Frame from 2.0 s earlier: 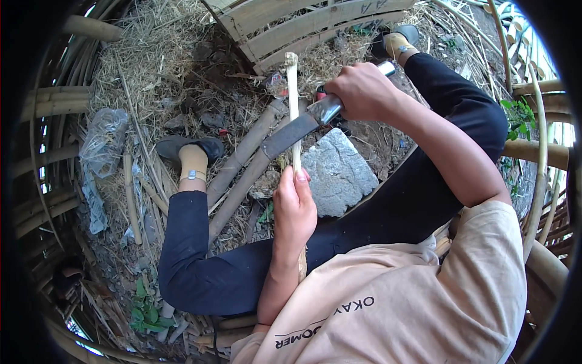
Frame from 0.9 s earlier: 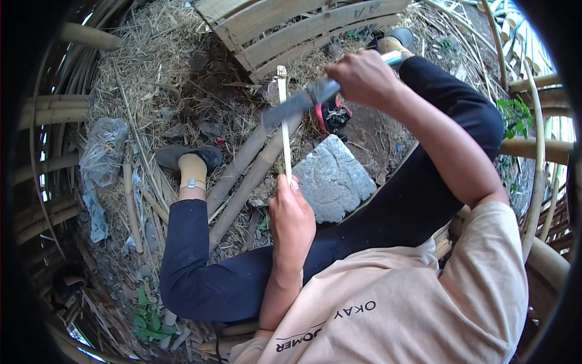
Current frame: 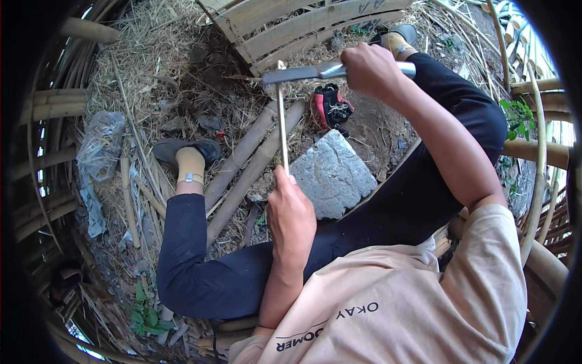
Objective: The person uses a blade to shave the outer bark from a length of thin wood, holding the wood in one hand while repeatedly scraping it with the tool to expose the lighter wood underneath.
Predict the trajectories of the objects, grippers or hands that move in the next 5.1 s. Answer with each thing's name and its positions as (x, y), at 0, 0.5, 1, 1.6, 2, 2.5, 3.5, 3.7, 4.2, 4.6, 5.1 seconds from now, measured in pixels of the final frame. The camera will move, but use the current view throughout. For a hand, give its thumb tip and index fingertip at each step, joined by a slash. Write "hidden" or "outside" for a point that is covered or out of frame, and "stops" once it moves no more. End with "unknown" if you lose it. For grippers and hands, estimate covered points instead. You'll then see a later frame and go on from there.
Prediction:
thin wooden stick: (285, 159) (295, 159) (294, 155) (311, 160) (281, 157) (278, 159) (286, 161) (293, 161) (283, 155) (278, 155) (297, 154)
metal-handled machete blade: (318, 71) (316, 78) (317, 68) (324, 72) (312, 105) (305, 122) (312, 89) (326, 51) (328, 52) (301, 93) (326, 42)
left hand: (294, 181)/(285, 171) (301, 180)/(296, 168) (295, 172)/(301, 169) (310, 172)/(321, 174) (281, 170)/(295, 175) (282, 170)/(292, 173) (287, 180)/(301, 182) (292, 179)/(307, 182) (282, 174)/(298, 176) (281, 179)/(295, 182) (295, 180)/(309, 182)
right hand: (352, 68)/(350, 67) (351, 80)/(349, 75) (340, 78)/(347, 70) (349, 84)/(361, 73) (344, 107)/(347, 98) (338, 122)/(342, 113) (333, 84)/(323, 74) (345, 54)/(339, 45) (340, 59)/(338, 56) (328, 92)/(328, 85) (339, 36)/(338, 20)

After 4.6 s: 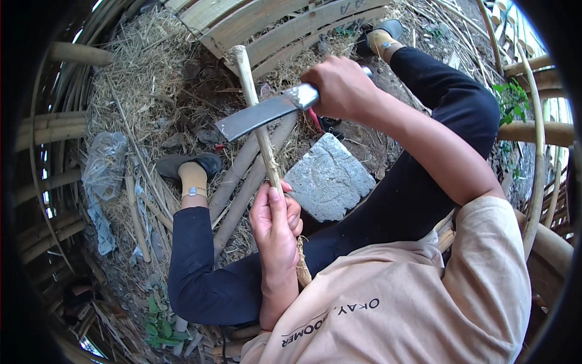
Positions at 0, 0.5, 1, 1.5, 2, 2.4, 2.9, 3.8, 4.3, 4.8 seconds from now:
thin wooden stick: (270, 164) (287, 162) (286, 164) (288, 161) (298, 161) (288, 165) (276, 159) (269, 166) (259, 167) (223, 170)
metal-handled machete blade: (289, 101) (308, 48) (309, 59) (309, 70) (318, 45) outside (298, 76) (317, 51) (284, 123) (228, 110)
left hand: (274, 186)/(289, 189) (287, 187)/(301, 187) (292, 190)/(306, 191) (291, 186)/(304, 187) (299, 188)/(313, 190) (292, 188)/(305, 189) (277, 176)/(292, 176) (275, 182)/(289, 183) (269, 187)/(281, 197) (243, 202)/(260, 214)
right hand: (315, 97)/(315, 90) (320, 41)/(318, 25) outside (337, 72)/(328, 61) (323, 32)/(328, 24) outside (329, 78)/(320, 70) (322, 61)/(336, 55) (320, 127)/(321, 107) (297, 95)/(299, 73)

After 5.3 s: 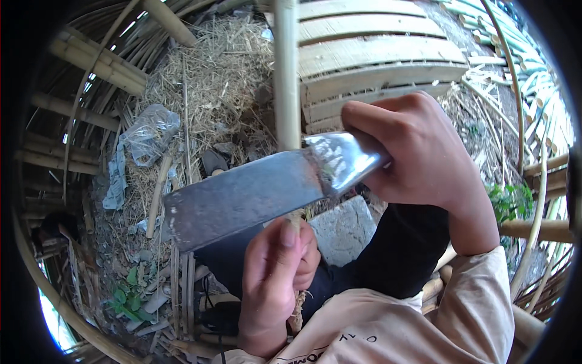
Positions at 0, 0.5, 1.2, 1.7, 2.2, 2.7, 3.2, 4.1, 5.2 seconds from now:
thin wooden stick: (289, 141) (299, 205) (307, 203) (311, 203) (335, 216) (320, 217) (316, 222) (338, 209) (323, 205)
metal-handled machete blade: (314, 170) (315, 160) (329, 173) (334, 169) (364, 150) (339, 193) (352, 155) (366, 150) (347, 179)
left hand: (297, 223)/(304, 250) (291, 214)/(305, 236) (299, 223)/(312, 241) (304, 220)/(316, 238) (328, 228)/(337, 244) (315, 230)/(324, 243) (311, 237)/(319, 250) (334, 213)/(341, 224) (320, 211)/(329, 221)
right hand: (367, 161)/(371, 139) (358, 151)/(355, 135) (351, 174)/(351, 167) (362, 170)/(363, 164) (383, 159)/(381, 155) (363, 194)/(366, 189) (369, 161)/(367, 156) (375, 162)/(375, 160) (360, 190)/(359, 185)

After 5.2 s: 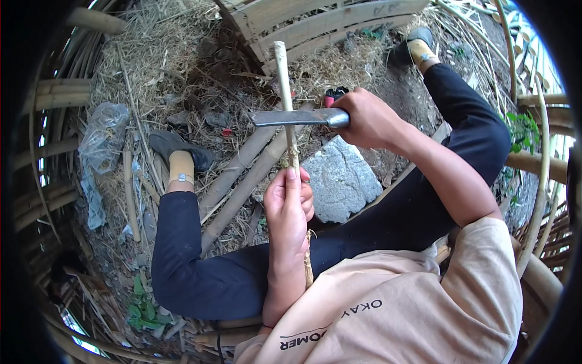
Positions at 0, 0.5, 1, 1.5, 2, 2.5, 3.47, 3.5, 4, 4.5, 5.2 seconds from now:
thin wooden stick: (294, 159) (294, 161) (304, 166) (286, 164) (306, 167) (302, 164) (287, 161) (297, 159) (314, 163) (309, 161) (316, 169)
metal-handled machete blade: (320, 117) (320, 128) (320, 78) (302, 113) (325, 71) (327, 68) (431, 17) (427, 13) (340, 64) (365, 41) (340, 77)
left hand: (292, 168)/(307, 178) (294, 169)/(308, 180) (303, 170)/(314, 180) (284, 167)/(297, 177) (308, 171)/(315, 183) (303, 173)/(312, 182) (302, 170)/(309, 176) (304, 171)/(312, 176) (323, 178)/(326, 187) (306, 179)/(316, 195) (316, 182)/(323, 195)
right hand: (340, 128)/(337, 122) (346, 130)/(344, 125) (343, 87)/(343, 82) (333, 119)/(336, 113) (352, 76)/(349, 72) (348, 79)/(345, 71) (416, 25)/(416, 27) (415, 26)/(414, 27) (360, 76)/(354, 69) (387, 56)/(381, 47) (364, 83)/(359, 75)

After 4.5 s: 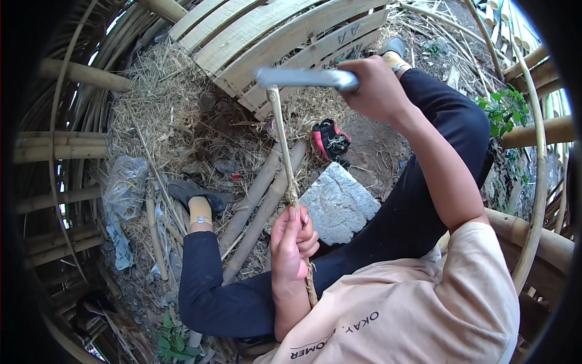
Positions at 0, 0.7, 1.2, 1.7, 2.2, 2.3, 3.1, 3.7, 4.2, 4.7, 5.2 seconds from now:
thin wooden stick: (293, 193) (301, 199) (277, 201) (295, 194) (287, 201) (294, 197) (302, 198) (294, 199) (296, 193) (294, 198) (301, 198)
metal-handled machete blade: (323, 78) (315, 114) (368, 34) (309, 123) (293, 115) (303, 113) (336, 45) (308, 106) (310, 91) (322, 70) (305, 99)
left hand: (292, 208)/(303, 220) (302, 209)/(311, 219) (289, 208)/(300, 216) (298, 207)/(307, 214) (296, 210)/(304, 221) (298, 209)/(306, 221) (306, 213)/(314, 223) (302, 211)/(309, 221) (303, 207)/(311, 217) (300, 210)/(308, 217) (308, 210)/(314, 218)
right hand: (345, 85)/(339, 78) (337, 113)/(332, 107) (365, 38)/(374, 43) (335, 123)/(334, 116) (323, 117)/(321, 111) (325, 117)/(324, 110) (345, 62)/(344, 53) (331, 112)/(325, 104) (330, 85)/(323, 77) (338, 76)/(333, 65) (334, 89)/(332, 81)

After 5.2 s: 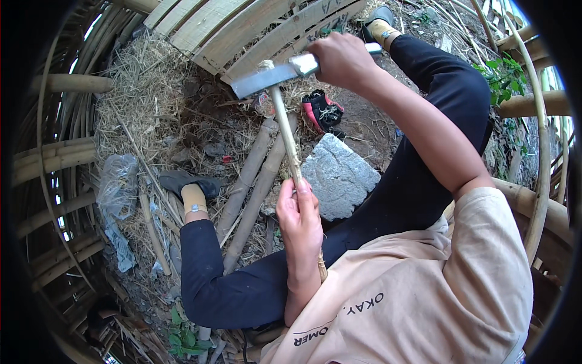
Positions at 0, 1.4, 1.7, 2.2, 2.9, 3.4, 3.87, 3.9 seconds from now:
thin wooden stick: (296, 171) (285, 172) (279, 173) (276, 174) (272, 176) (278, 174) (266, 176) (265, 176)
metal-handled machete blade: (293, 69) (301, 69) (290, 95) (285, 132) (287, 127) (298, 107) (287, 90) (285, 92)
left hand: (304, 183)/(312, 191) (293, 183)/(302, 189) (280, 183)/(294, 191) (274, 182)/(289, 190) (276, 182)/(287, 195) (285, 182)/(293, 192) (270, 185)/(281, 196) (268, 186)/(280, 196)
right hand: (324, 57)/(321, 49) (322, 67)/(314, 61) (315, 95)/(314, 87) (316, 122)/(309, 116) (318, 121)/(314, 113) (304, 137)/(314, 122) (306, 112)/(307, 96) (307, 112)/(304, 96)

